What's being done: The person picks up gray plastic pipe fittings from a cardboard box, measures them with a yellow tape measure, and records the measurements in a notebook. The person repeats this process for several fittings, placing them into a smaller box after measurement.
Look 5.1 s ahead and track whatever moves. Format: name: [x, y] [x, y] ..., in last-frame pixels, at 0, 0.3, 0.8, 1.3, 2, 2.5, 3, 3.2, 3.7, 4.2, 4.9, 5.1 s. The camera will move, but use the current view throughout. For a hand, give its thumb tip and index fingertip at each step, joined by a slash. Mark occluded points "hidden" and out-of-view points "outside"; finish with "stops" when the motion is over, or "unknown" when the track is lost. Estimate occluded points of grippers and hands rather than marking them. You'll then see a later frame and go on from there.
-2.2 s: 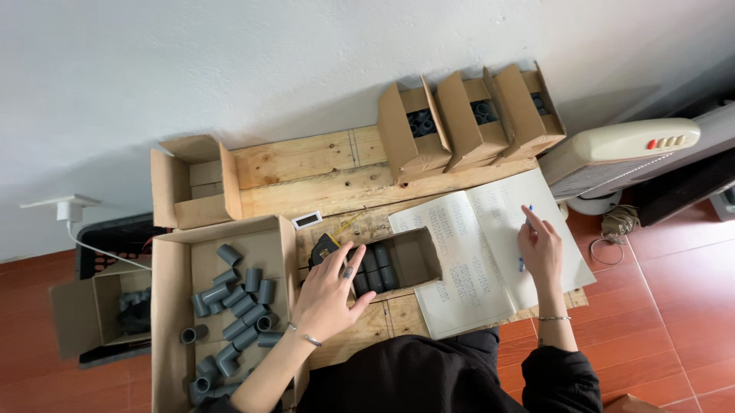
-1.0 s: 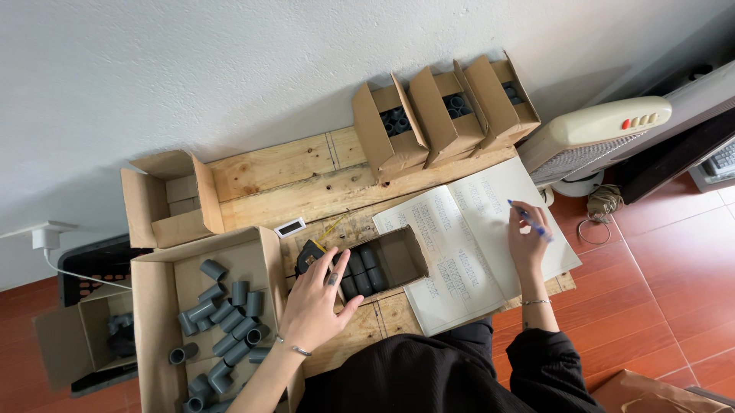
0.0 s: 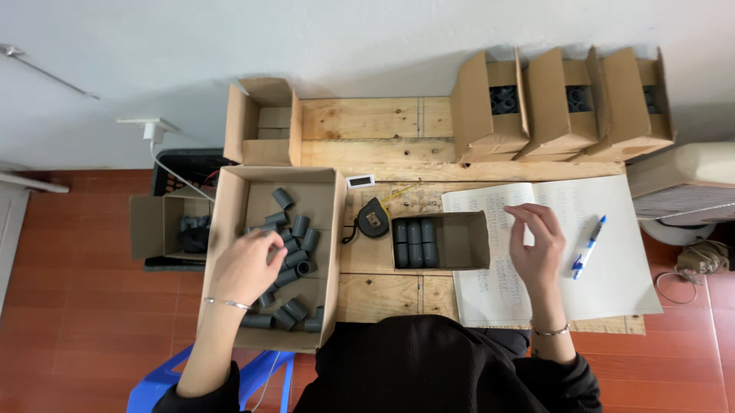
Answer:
yellow and black tape measure: [372, 219] [372, 219] [372, 219] [372, 219] [378, 219] [408, 251] [418, 265] stops
gray plastic elbow fitting: [265, 298] [265, 294] [266, 287] [386, 244] [455, 202] [463, 198] [456, 201] stops
left hand: [283, 254]/[281, 250] [292, 306]/[286, 295] [264, 294]/[260, 286] [382, 248]/[392, 231] [374, 239]/[384, 208] [417, 286]/[414, 220] [423, 292]/[430, 233] stops
right hand: [524, 218]/[505, 208] [485, 212]/[467, 210] [480, 212]/[461, 211] [388, 254]/[379, 220] [451, 210]/[450, 184] [450, 205]/[459, 173] [444, 210]/[447, 191] [441, 210]/[445, 185] stops

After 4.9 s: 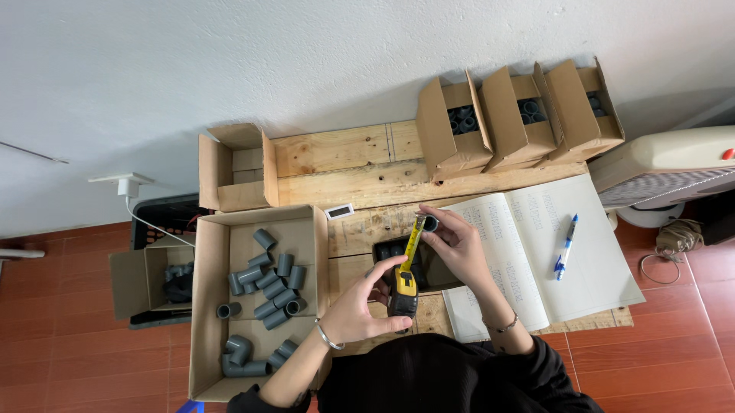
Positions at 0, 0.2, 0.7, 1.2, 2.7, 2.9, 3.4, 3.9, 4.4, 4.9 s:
right hand: [423, 233]/[420, 209] [423, 234]/[418, 209] [429, 227]/[423, 215] [428, 227]/[423, 215] [440, 217]/[431, 220] [439, 216]/[430, 219] [440, 216]/[431, 221] [441, 217]/[432, 217] [426, 227]/[417, 206] [426, 228]/[417, 209]

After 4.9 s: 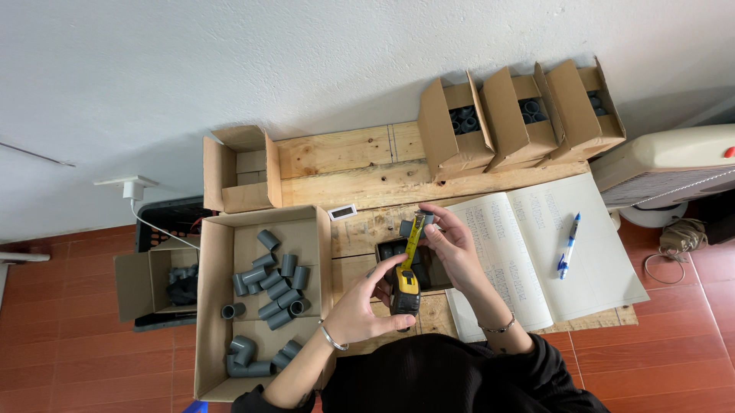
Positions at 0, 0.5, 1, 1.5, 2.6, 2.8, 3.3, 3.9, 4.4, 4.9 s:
left hand: [415, 320]/[410, 256] [415, 320]/[410, 256] [415, 320]/[409, 255] [412, 312]/[398, 245] [414, 314]/[401, 246] [414, 313]/[401, 246] [413, 316]/[402, 249] [416, 326]/[410, 255] stops
right hand: [428, 226]/[420, 207] [428, 227]/[419, 207] [428, 227]/[419, 207] [425, 230]/[427, 216] [420, 233]/[426, 219] [420, 233]/[426, 218] [437, 222]/[424, 212] [442, 215]/[420, 212] stops

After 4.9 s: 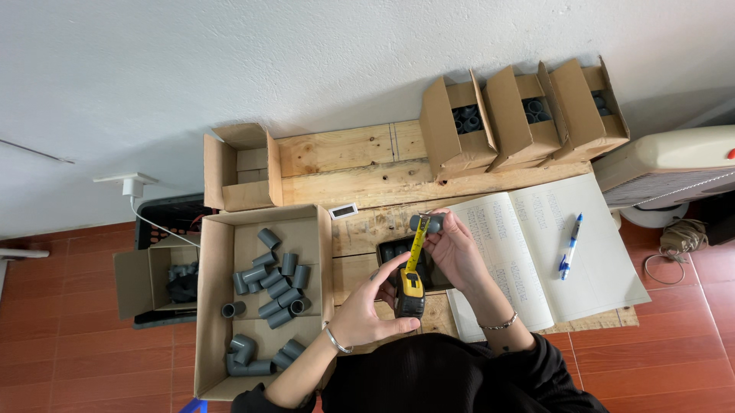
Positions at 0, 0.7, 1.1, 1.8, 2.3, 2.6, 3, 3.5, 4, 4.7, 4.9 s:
blue and white pen: [571, 247] [571, 247] [571, 247] [571, 247] [571, 247] [571, 247] [571, 247] [571, 247] [586, 237] [610, 237] [612, 239]
yellow and black tape measure: [410, 294] [410, 294] [410, 294] [399, 287] [361, 238] [360, 233] [364, 238] stops
gray plastic elbow fitting: [426, 223] [418, 217] [418, 217] [426, 214] [440, 246] [430, 259] [435, 271] stops
left hand: [418, 323]/[411, 253] [419, 323]/[410, 253] [419, 322]/[410, 253] [413, 321]/[401, 247] [363, 264]/[369, 226] [364, 257]/[367, 227] [371, 257]/[373, 231] [402, 289]/[394, 244] stops
right hand: [447, 215]/[431, 217] [434, 225]/[424, 215] [435, 225]/[424, 215] [442, 225]/[430, 210] [458, 239]/[441, 223] [443, 253]/[433, 242] [433, 263]/[430, 259] [551, 223]/[551, 210] [590, 238]/[591, 229] [583, 230]/[578, 233] [585, 233]/[580, 236]

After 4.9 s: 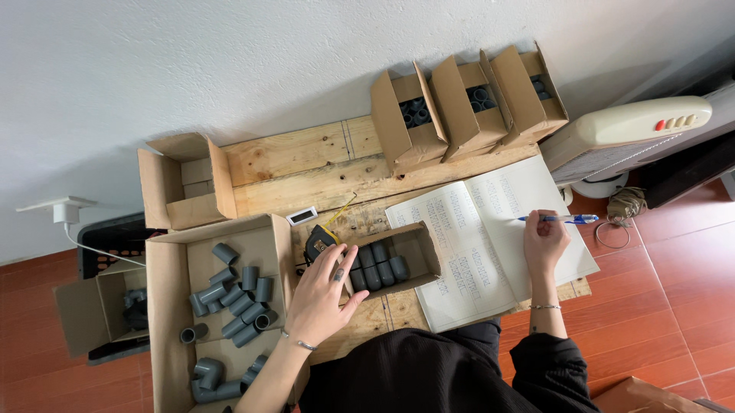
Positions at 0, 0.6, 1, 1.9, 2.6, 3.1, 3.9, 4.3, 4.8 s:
blue and white pen: [558, 218] [527, 231] stops
yellow and black tape measure: [319, 242] [319, 242] [319, 242] [319, 242] [329, 249] [323, 232] [363, 294] stops
gray plastic elbow fitting: [282, 380] [282, 380] [282, 380] [257, 322] [393, 229] [388, 237] [393, 224] stops
left hand: [366, 290]/[355, 247] [367, 289]/[356, 247] [270, 293]/[265, 269] [254, 323]/[254, 325] [324, 261]/[330, 234] [330, 254]/[323, 216] [372, 325]/[368, 258] stops
right hand: [536, 213]/[532, 217] [549, 228]/[529, 211] [538, 219]/[520, 203] [411, 230]/[392, 233] [383, 235]/[393, 216] [381, 246]/[385, 220] [390, 233]/[388, 206] [389, 235]/[389, 206] [388, 236]/[391, 212]

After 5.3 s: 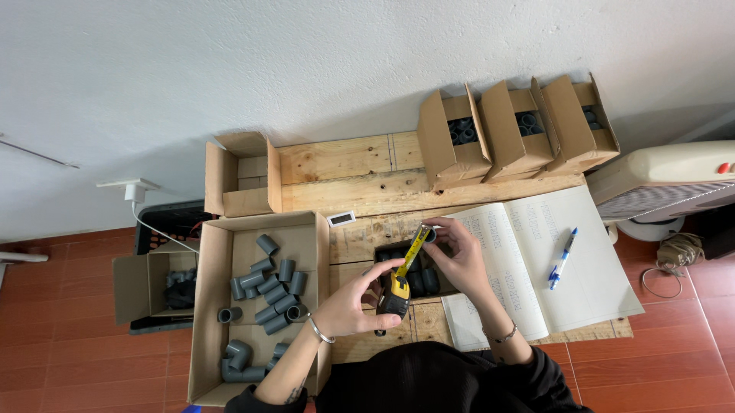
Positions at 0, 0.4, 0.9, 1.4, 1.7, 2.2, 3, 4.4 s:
gray plastic elbow fitting: [430, 234] [433, 230] [430, 228] [430, 228] [430, 228] [432, 228] [436, 227] [441, 223]
right hand: [423, 245]/[428, 223] [425, 239]/[428, 221] [430, 237]/[428, 225] [431, 236]/[429, 226] [431, 237]/[429, 226] [432, 235]/[431, 224] [441, 224]/[437, 229] [438, 227]/[443, 225]

